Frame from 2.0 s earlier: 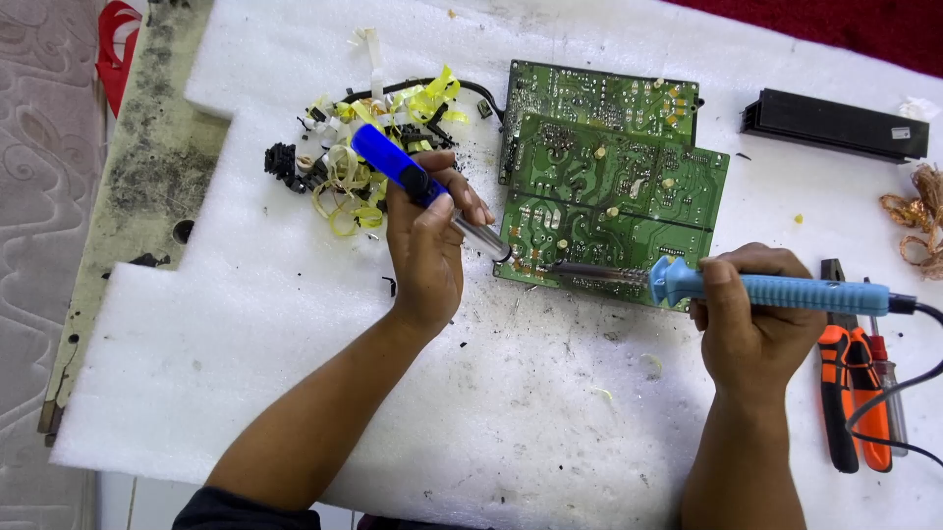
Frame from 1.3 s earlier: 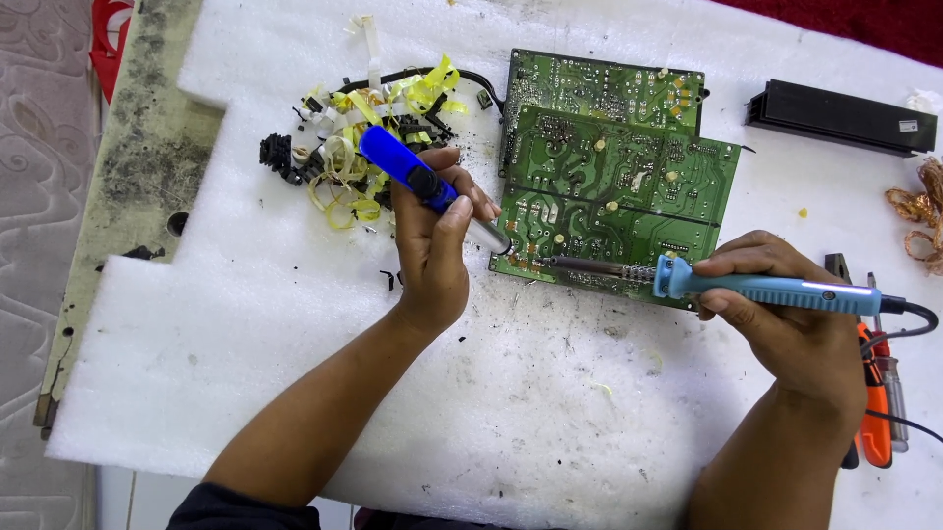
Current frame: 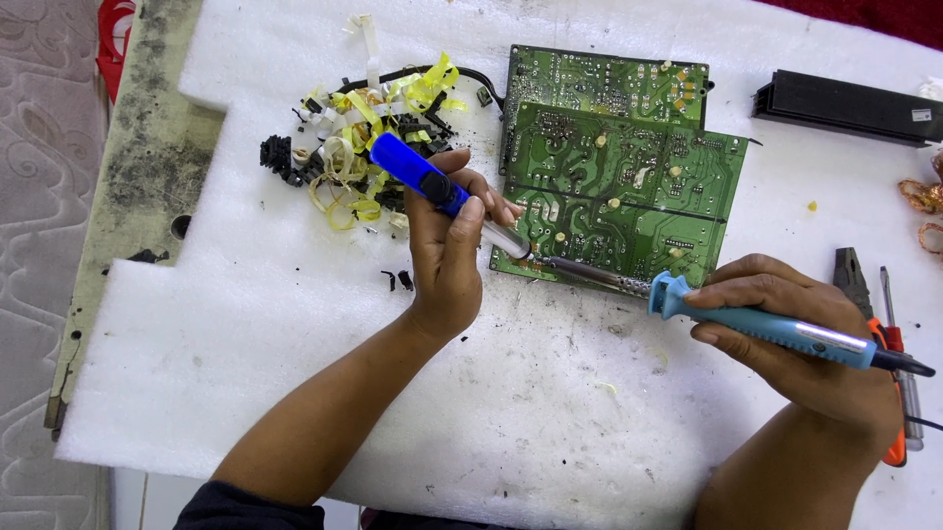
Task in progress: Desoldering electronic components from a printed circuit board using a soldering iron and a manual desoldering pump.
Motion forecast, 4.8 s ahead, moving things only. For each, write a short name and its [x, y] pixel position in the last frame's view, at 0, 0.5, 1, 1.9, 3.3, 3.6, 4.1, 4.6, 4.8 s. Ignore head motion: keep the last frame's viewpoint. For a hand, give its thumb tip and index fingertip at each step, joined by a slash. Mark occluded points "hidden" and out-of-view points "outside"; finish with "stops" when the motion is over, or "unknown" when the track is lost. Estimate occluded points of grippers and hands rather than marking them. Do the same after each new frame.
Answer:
blue desoldering pump: [449, 197] [469, 203] [407, 207] [417, 177] [447, 193] [447, 193] [437, 181] [446, 186] [448, 189]
light blue soldering iron: [707, 306] [724, 291] [750, 270] [716, 264] [714, 271] [711, 279] [714, 284] [728, 276] [721, 275]
left hand: [472, 203]/[467, 161] [496, 212]/[491, 171] [341, 160]/[428, 227] [438, 177]/[431, 138] [472, 205]/[476, 164] [477, 206]/[473, 163] [468, 188]/[454, 142] [477, 195]/[467, 147] [479, 199]/[469, 149]
right hand: [696, 335]/[686, 302] [722, 310]/[717, 272] [780, 254]/[755, 249] [733, 249]/[718, 248] [727, 247]/[712, 250] [724, 258]/[709, 262] [720, 273]/[706, 271] [747, 252]/[730, 261] [736, 249]/[722, 260]

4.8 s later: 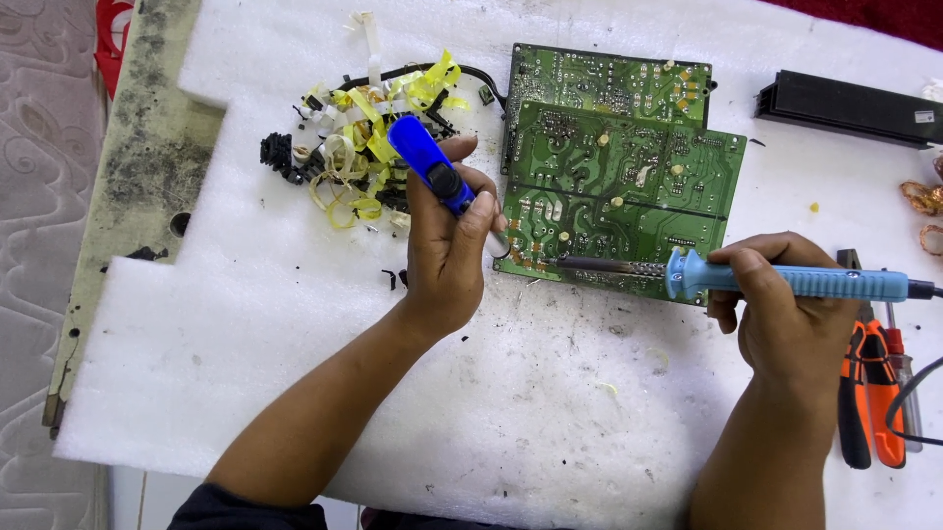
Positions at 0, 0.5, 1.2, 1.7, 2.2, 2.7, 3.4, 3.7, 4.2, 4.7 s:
light blue soldering iron: [722, 277] [718, 278] [714, 285] [683, 331] [688, 319] [691, 317] [698, 297] [693, 302] [693, 307] [698, 296]
left hand: [480, 199]/[471, 149] [482, 200]/[473, 150] [484, 202]/[475, 152] [478, 205]/[474, 156] [474, 199]/[478, 155] [478, 199]/[481, 153] [478, 211]/[479, 167] [483, 214]/[483, 167] [471, 216]/[474, 168] [473, 216]/[473, 165]
right hand: [737, 251]/[723, 261] [733, 252]/[717, 263] [726, 257]/[712, 269] [663, 315]/[679, 313] [673, 302]/[685, 303] [674, 304]/[695, 301] [693, 268]/[723, 291] [681, 284]/[712, 296] [675, 299]/[697, 294] [693, 270]/[720, 287]

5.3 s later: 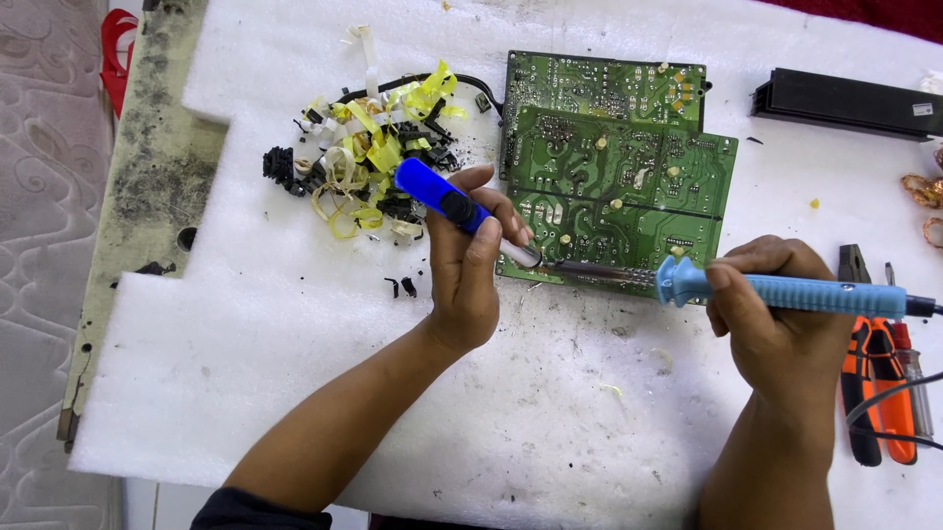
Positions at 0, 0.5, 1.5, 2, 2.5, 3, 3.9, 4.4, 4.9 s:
blue desoldering pump: [467, 213] [436, 221] [447, 211] [455, 218] [456, 219] [451, 210] [476, 210] [488, 220] [417, 196]
light blue soldering iron: [716, 286] [766, 276] [738, 275] [726, 272] [726, 270] [719, 281] [712, 293] [766, 278] [732, 281]
left hand: [491, 223]/[490, 177] [370, 216]/[470, 244] [471, 227]/[476, 187] [492, 242]/[487, 194] [493, 243]/[491, 196] [483, 225]/[479, 179] [502, 225]/[503, 180] [519, 232]/[526, 196] [415, 177]/[428, 146]
right hand: [714, 268]/[734, 276] [794, 244]/[785, 263] [760, 248]/[741, 257] [747, 245]/[734, 255] [749, 245]/[734, 253] [717, 270]/[717, 267] [703, 283]/[706, 279] [796, 259]/[775, 264] [749, 255]/[739, 263]

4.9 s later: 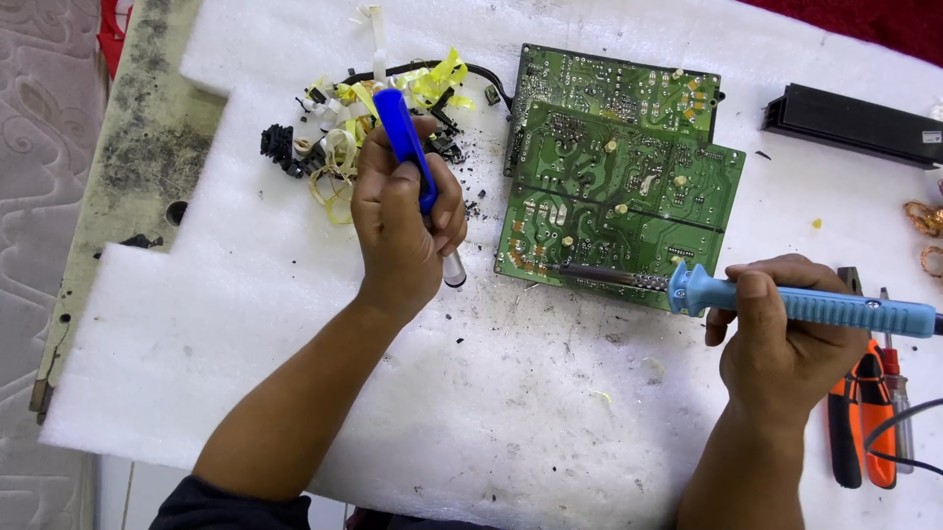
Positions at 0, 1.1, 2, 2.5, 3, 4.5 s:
blue desoldering pump: [420, 185] [480, 228] [475, 200] [445, 190] [461, 192] [412, 183]
light blue soldering iron: [732, 296] [710, 317] [699, 320] [697, 320] [707, 310] [722, 297]
left hand: [419, 166]/[434, 135] [510, 250]/[518, 207] [501, 219]/[505, 170] [461, 195]/[464, 142] [484, 202]/[488, 151] [409, 162]/[422, 123]
right hand: [751, 271]/[741, 279] [721, 292]/[727, 299] [701, 285]/[721, 313] [697, 283]/[715, 311] [714, 273]/[721, 300] [752, 261]/[739, 285]

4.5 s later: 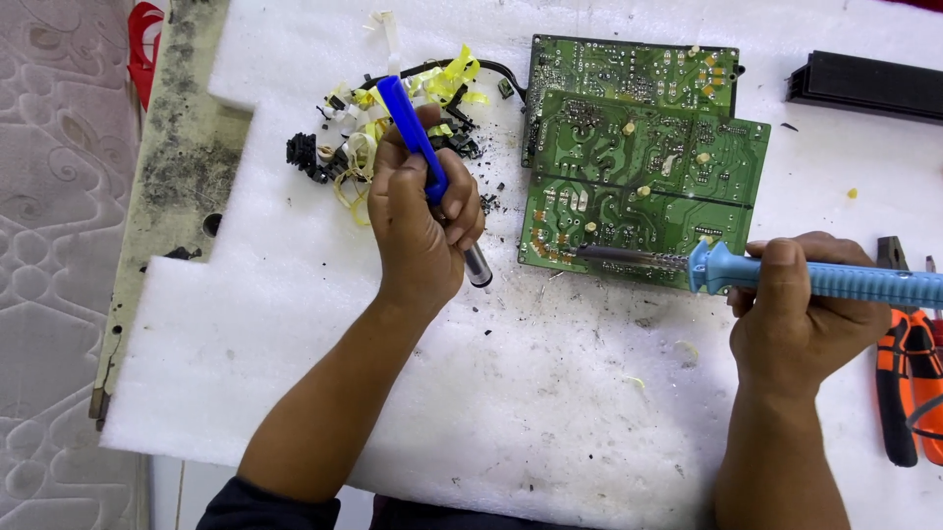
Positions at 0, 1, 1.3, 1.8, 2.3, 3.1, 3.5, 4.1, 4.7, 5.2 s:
blue desoldering pump: [433, 180] [475, 204] [477, 204] [463, 193] [462, 176] [467, 175] [461, 173] [452, 179] [465, 187] [459, 182]
light blue soldering iron: [754, 274] [737, 278] [737, 280] [725, 298] [693, 257] [698, 269] [684, 290] [708, 295] [690, 334] [688, 331]
left hand: [429, 159]/[439, 120] [502, 220]/[512, 183] [505, 222]/[514, 182] [495, 212]/[497, 167] [483, 182]/[493, 157] [487, 186]/[496, 160] [482, 182]/[491, 156] [480, 189]/[478, 150] [496, 199]/[493, 159] [487, 195]/[484, 154]
right hand: [784, 235]/[771, 260] [759, 246]/[763, 266] [760, 247]/[753, 270] [732, 261]/[752, 285] [665, 212]/[699, 243] [677, 236]/[703, 255] [653, 293]/[678, 265] [696, 271]/[714, 281] [674, 293]/[707, 322] [666, 304]/[698, 317]

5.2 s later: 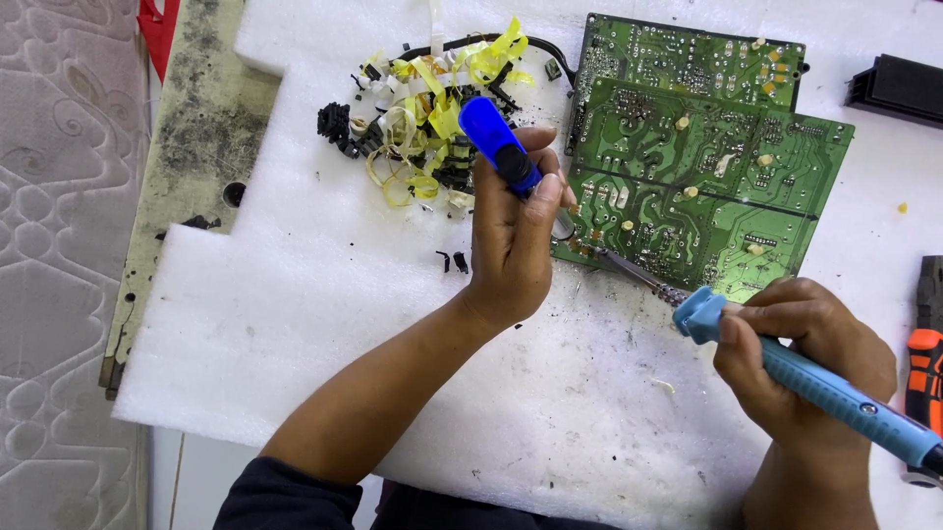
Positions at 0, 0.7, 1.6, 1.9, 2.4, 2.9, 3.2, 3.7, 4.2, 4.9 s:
blue desoldering pump: [517, 168] [524, 172] [524, 170] [523, 169] [523, 170] [522, 174] [528, 179] [531, 180] [531, 176] [545, 182]
light blue soldering iron: [741, 342] [784, 295] [798, 271] [798, 273] [795, 273] [792, 266] [788, 268] [787, 269] [787, 273] [812, 268]
left hand: [547, 184]/[548, 139] [553, 190]/[557, 147] [552, 186]/[560, 143] [553, 186]/[562, 143] [553, 186]/[563, 145] [553, 193]/[555, 147] [561, 196]/[563, 153] [562, 198]/[566, 152] [562, 192]/[564, 150] [577, 200]/[581, 158]
right hand: [719, 311]/[753, 327] [796, 257]/[805, 293] [836, 231]/[821, 271] [835, 234]/[822, 274] [830, 237]/[814, 274] [819, 228]/[814, 260] [819, 232]/[810, 265] [824, 231]/[820, 259] [816, 235]/[820, 260] [847, 230]/[842, 265]

